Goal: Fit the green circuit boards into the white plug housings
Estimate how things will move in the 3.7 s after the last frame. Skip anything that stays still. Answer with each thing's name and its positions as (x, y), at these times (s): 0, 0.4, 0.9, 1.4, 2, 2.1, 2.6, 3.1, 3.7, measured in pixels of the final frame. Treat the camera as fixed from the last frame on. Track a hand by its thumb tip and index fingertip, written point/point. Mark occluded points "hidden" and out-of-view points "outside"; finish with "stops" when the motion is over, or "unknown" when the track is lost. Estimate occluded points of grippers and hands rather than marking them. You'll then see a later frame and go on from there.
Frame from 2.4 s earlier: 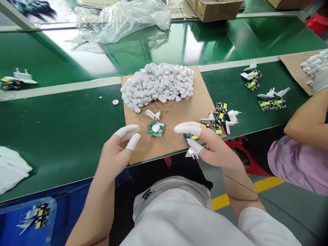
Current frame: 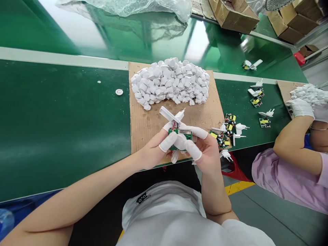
green circuit board with white pad and plug: (180, 140) (181, 138) (180, 133) (180, 133) (181, 132) (181, 133) (178, 137) (177, 137) (180, 138)
left hand: (185, 132)/(190, 119) (191, 145)/(189, 117) (187, 137)/(186, 122) (182, 130)/(180, 134) (185, 134)/(185, 128) (183, 136)/(185, 128) (179, 138)/(185, 128) (179, 135)/(176, 136) (180, 137)/(186, 126)
right hand: (176, 143)/(178, 130) (181, 134)/(178, 131) (174, 142)/(178, 123) (169, 141)/(174, 126) (181, 137)/(177, 127) (182, 138)/(176, 127) (181, 147)/(176, 126) (175, 137)/(172, 131) (177, 135)/(178, 134)

